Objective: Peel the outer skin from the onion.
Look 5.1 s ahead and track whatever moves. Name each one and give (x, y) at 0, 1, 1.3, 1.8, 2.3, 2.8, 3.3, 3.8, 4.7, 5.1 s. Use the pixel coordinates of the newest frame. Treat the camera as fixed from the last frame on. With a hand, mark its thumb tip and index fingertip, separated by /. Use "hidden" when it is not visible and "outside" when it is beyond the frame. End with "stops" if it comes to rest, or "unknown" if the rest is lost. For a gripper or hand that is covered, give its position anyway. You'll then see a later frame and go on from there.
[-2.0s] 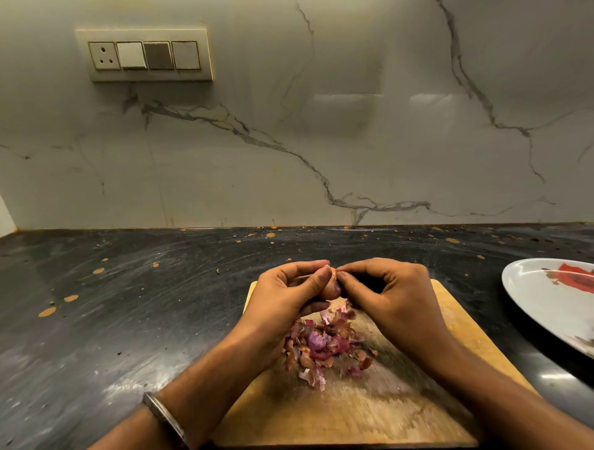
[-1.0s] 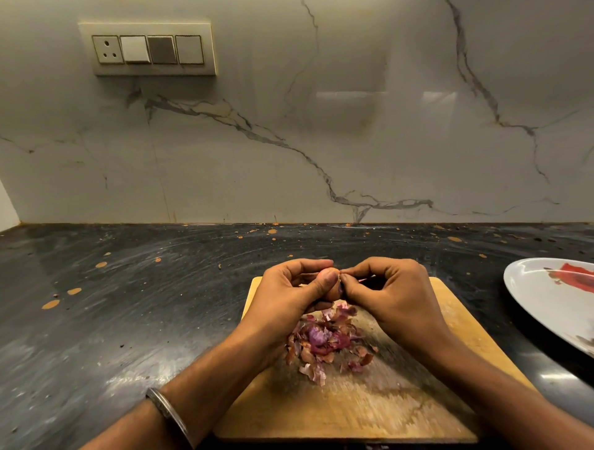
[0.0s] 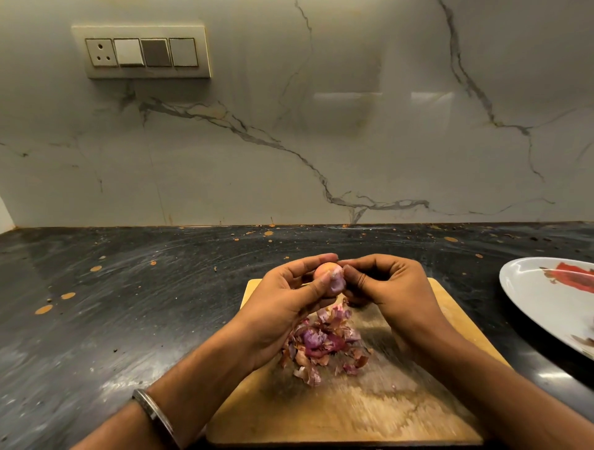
left hand: (330, 279)/(339, 261) (319, 269)/(326, 261) (319, 270)/(327, 262) (318, 265)/(331, 267) (318, 262)/(337, 263) (327, 273)/(343, 278) (313, 269)/(332, 264) (317, 269)/(335, 266) (326, 273)/(337, 264) (316, 267)/(327, 259)
right hand: (346, 274)/(340, 267) (337, 275)/(334, 262) (337, 276)/(332, 265) (338, 276)/(331, 265) (338, 276)/(332, 262) (335, 282)/(338, 282) (350, 272)/(348, 274) (337, 276)/(330, 264) (351, 270)/(348, 276) (347, 272)/(341, 277)

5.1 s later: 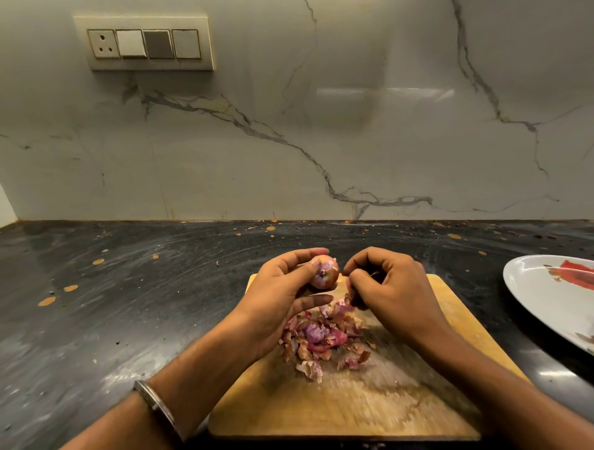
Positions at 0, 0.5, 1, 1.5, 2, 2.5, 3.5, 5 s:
small red onion: (324, 273) (331, 275) (338, 278) (324, 265) (325, 272) (331, 279) (336, 279) (336, 279)
left hand: (319, 262)/(330, 254) (332, 272)/(339, 262) (339, 277)/(346, 261) (314, 261)/(328, 244) (322, 269)/(332, 252) (337, 279)/(336, 261) (333, 278)/(341, 258) (333, 272)/(341, 259)
right hand: (350, 267)/(344, 272) (345, 269)/(338, 264) (354, 265)/(350, 265) (347, 277)/(351, 279) (337, 265)/(340, 265) (341, 278)/(336, 274) (354, 268)/(348, 268) (353, 272)/(346, 274)

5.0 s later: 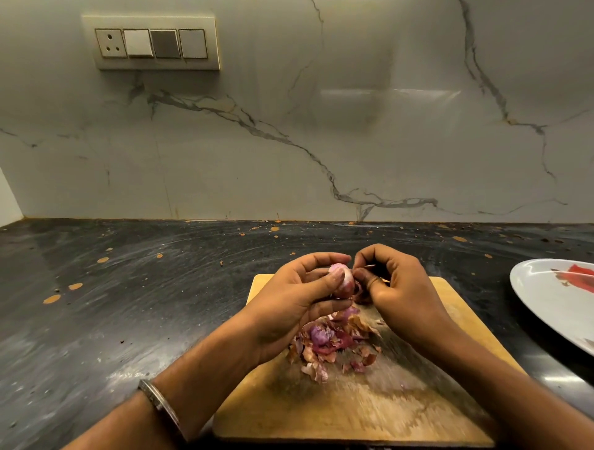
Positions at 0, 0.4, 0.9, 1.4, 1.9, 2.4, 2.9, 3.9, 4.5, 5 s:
small red onion: (342, 280) (319, 267) (328, 279) (333, 283) (339, 279) (328, 275) (333, 279) (329, 275) (323, 266) (314, 263)
left hand: (339, 273)/(347, 261) (312, 246)/(320, 253) (330, 267)/(330, 261) (345, 289)/(334, 273) (336, 274)/(345, 262) (329, 272)/(329, 260) (340, 279)/(331, 265) (322, 263)/(337, 254) (315, 255)/(326, 254) (306, 242)/(321, 258)
right hand: (358, 274)/(352, 276) (346, 276)/(338, 286) (340, 275)/(337, 263) (341, 284)/(338, 282) (358, 268)/(358, 271) (339, 277)/(334, 260) (347, 275)/(343, 271) (343, 272)/(340, 263) (354, 282)/(342, 279) (333, 287)/(337, 279)

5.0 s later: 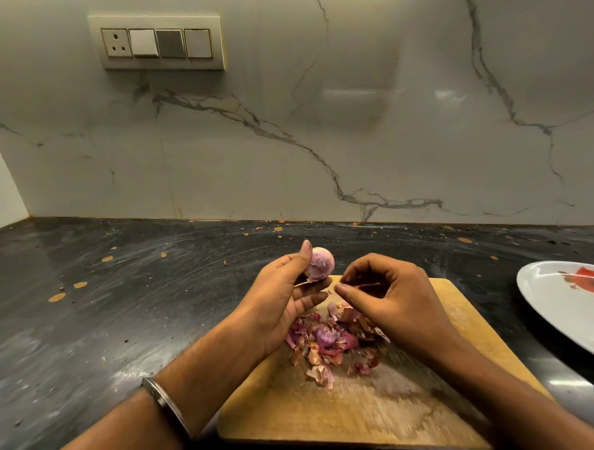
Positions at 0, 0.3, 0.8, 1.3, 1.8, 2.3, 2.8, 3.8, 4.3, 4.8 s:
small red onion: (319, 264) (322, 271) (334, 273) (336, 275) (340, 279) (337, 278) (333, 275) (333, 274) (329, 265) (338, 266)
left hand: (311, 243)/(326, 258) (312, 254)/(327, 262) (332, 268)/(337, 258) (334, 273)/(338, 259) (338, 277)/(341, 263) (337, 276)/(340, 262) (333, 272)/(337, 258) (343, 273)/(343, 256) (325, 253)/(340, 247) (330, 263)/(345, 253)
right hand: (338, 287)/(343, 280) (342, 279)/(345, 262) (353, 274)/(347, 266) (355, 273)/(350, 270) (354, 274)/(353, 275) (352, 274)/(351, 276) (354, 272)/(348, 269) (358, 270)/(356, 270) (352, 269)/(349, 268) (364, 266)/(352, 258)

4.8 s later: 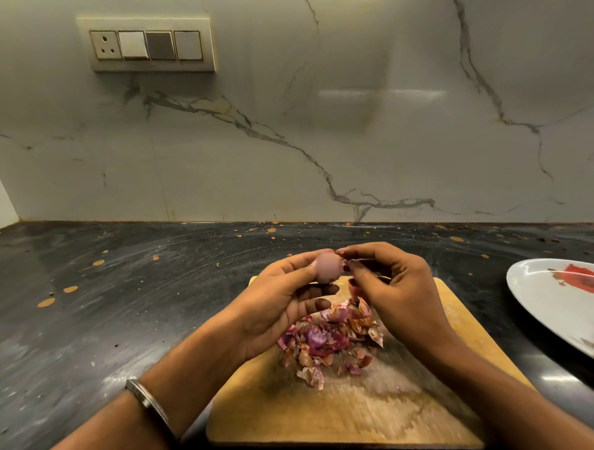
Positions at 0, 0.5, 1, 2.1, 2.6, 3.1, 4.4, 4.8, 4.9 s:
small red onion: (329, 267) (318, 270) (324, 270) (321, 269) (325, 277) (324, 277) (327, 280) (321, 271) (319, 269)
left hand: (320, 263)/(335, 254) (319, 264)/(325, 250) (320, 273)/(321, 257) (313, 262)/(322, 251) (328, 280)/(323, 261) (329, 283)/(324, 263) (330, 279)/(328, 263) (311, 262)/(325, 252) (309, 260)/(322, 251)
right hand: (354, 266)/(342, 259) (333, 278)/(332, 263) (344, 265)/(342, 269) (350, 276)/(338, 276) (343, 273)/(338, 263) (342, 274)/(338, 267) (342, 272)/(340, 268) (362, 251)/(363, 275) (354, 256)/(355, 281)

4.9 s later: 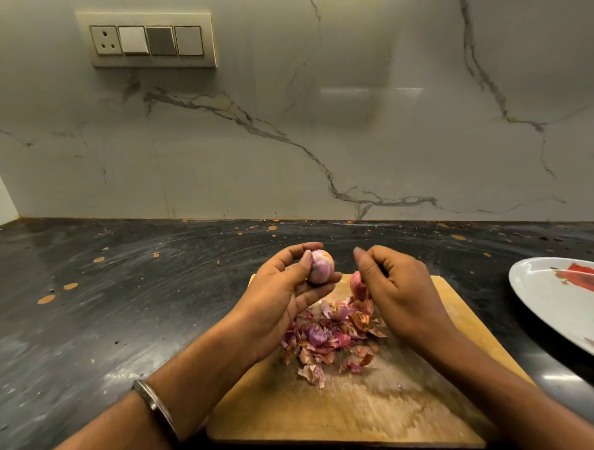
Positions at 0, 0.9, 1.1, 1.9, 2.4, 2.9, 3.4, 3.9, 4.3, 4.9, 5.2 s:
small red onion: (320, 266) (336, 266) (338, 270) (335, 275) (338, 265) (337, 272) (337, 272) (336, 265) (344, 264) (347, 261) (343, 269)
left hand: (310, 257)/(323, 248) (318, 264)/(326, 251) (318, 268)/(329, 260) (319, 265)/(330, 266) (292, 254)/(298, 275) (317, 269)/(324, 260) (321, 265)/(329, 258) (304, 264)/(320, 264) (307, 270)/(323, 280) (333, 274)/(332, 253) (332, 273)/(331, 258)
right hand: (356, 253)/(357, 279) (345, 265)/(333, 240) (344, 267)/(335, 248) (334, 278)/(334, 257) (350, 267)/(333, 249) (347, 272)/(336, 253) (343, 275)/(338, 254) (349, 268)/(334, 246) (356, 256)/(339, 244) (359, 249)/(340, 247) (357, 254)/(334, 254)

